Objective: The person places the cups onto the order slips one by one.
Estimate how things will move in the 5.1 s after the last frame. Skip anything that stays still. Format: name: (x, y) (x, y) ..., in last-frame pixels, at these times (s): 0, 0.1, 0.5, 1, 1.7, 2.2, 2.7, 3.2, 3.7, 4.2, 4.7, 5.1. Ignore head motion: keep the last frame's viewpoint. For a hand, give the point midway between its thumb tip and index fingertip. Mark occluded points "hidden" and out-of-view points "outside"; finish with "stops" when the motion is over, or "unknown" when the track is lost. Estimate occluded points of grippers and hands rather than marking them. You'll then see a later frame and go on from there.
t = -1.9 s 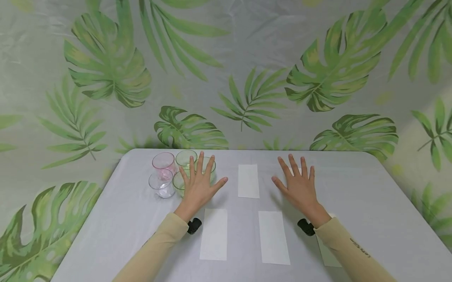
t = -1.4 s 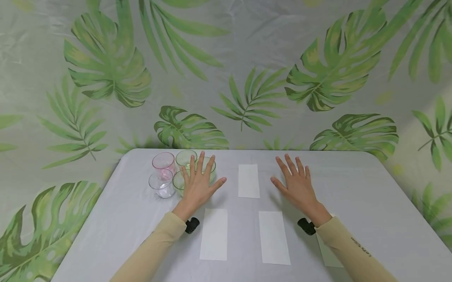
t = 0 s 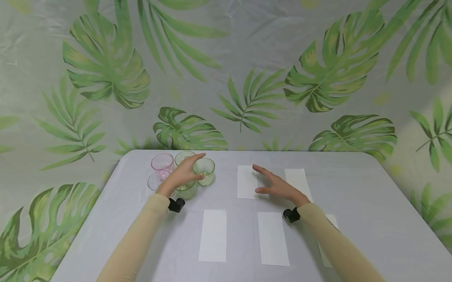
green glass cup: (205, 172) (205, 172) (205, 172) (205, 173) (217, 170) (229, 171) (240, 172) (246, 173) stops
left hand: (208, 165) (208, 165) (208, 167) (210, 168) (221, 165) (233, 166) (244, 167) (251, 168) (253, 170) (254, 169) (247, 168) (238, 169)

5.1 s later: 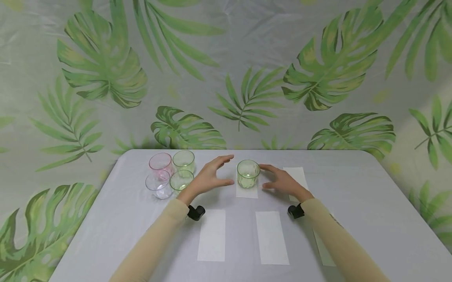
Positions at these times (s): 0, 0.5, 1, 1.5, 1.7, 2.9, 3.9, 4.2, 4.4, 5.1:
green glass cup: (182, 183) (182, 183) (182, 183) (182, 183) (182, 183) (188, 183) (227, 183) (239, 184) (247, 183) (275, 180)
left hand: (237, 168) (213, 171) (189, 174) (184, 178) (184, 178) (192, 178) (230, 179) (243, 179) (251, 178) (278, 175)
right hand: (263, 175) (279, 174) (295, 177) (301, 179) (301, 180) stops

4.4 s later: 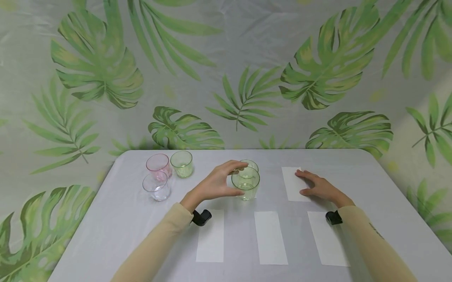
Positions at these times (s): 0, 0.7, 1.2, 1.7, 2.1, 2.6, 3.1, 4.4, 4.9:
green glass cup: (245, 183) (273, 180) (288, 180) (297, 178) stops
left hand: (249, 178) (276, 175) (291, 174) (301, 172) (305, 171) (304, 171) (304, 171) (240, 164) (187, 169)

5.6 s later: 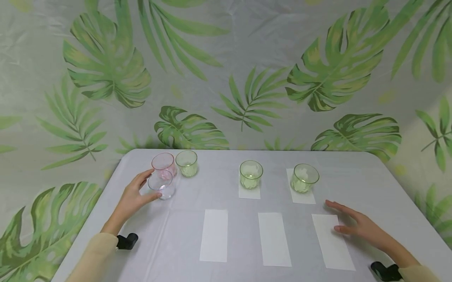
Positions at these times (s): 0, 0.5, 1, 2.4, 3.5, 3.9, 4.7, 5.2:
clear glass cup: (162, 185) (162, 185) (162, 185) (221, 193) (279, 212) (300, 221) (328, 228) (338, 231)
left hand: (162, 181) (163, 182) (163, 182) (221, 190) (278, 206) (298, 215) (325, 223) (336, 225)
right hand: (330, 212) (335, 226) (333, 231) stops

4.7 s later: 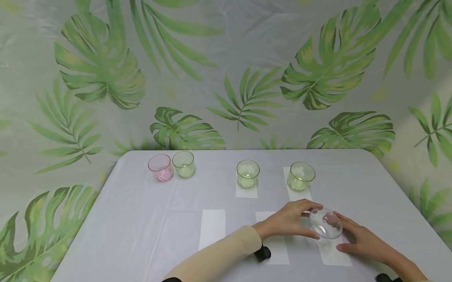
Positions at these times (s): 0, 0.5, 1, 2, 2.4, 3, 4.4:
clear glass cup: (324, 226) (334, 228) stops
left hand: (322, 221) (332, 222) (336, 223) (325, 219) (304, 210) (263, 192) (183, 161)
right hand: (332, 229) (330, 229) (333, 231) (334, 229) (337, 224) (338, 221) (294, 217)

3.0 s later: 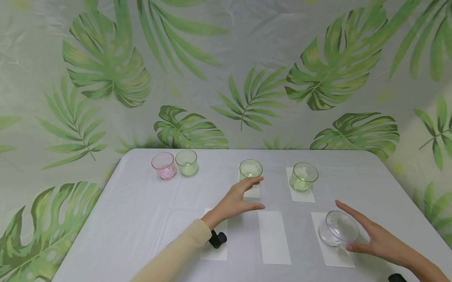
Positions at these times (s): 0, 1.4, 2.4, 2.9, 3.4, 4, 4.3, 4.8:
green glass cup: (186, 162) (186, 162) (186, 162) (187, 163) (189, 163) (194, 167) (200, 171) (211, 180)
left hand: (266, 191) (186, 160) (189, 157) (190, 158) (192, 159) (197, 164) (202, 168) (214, 177)
right hand: (341, 222) (297, 217) (282, 229) (282, 232) stops

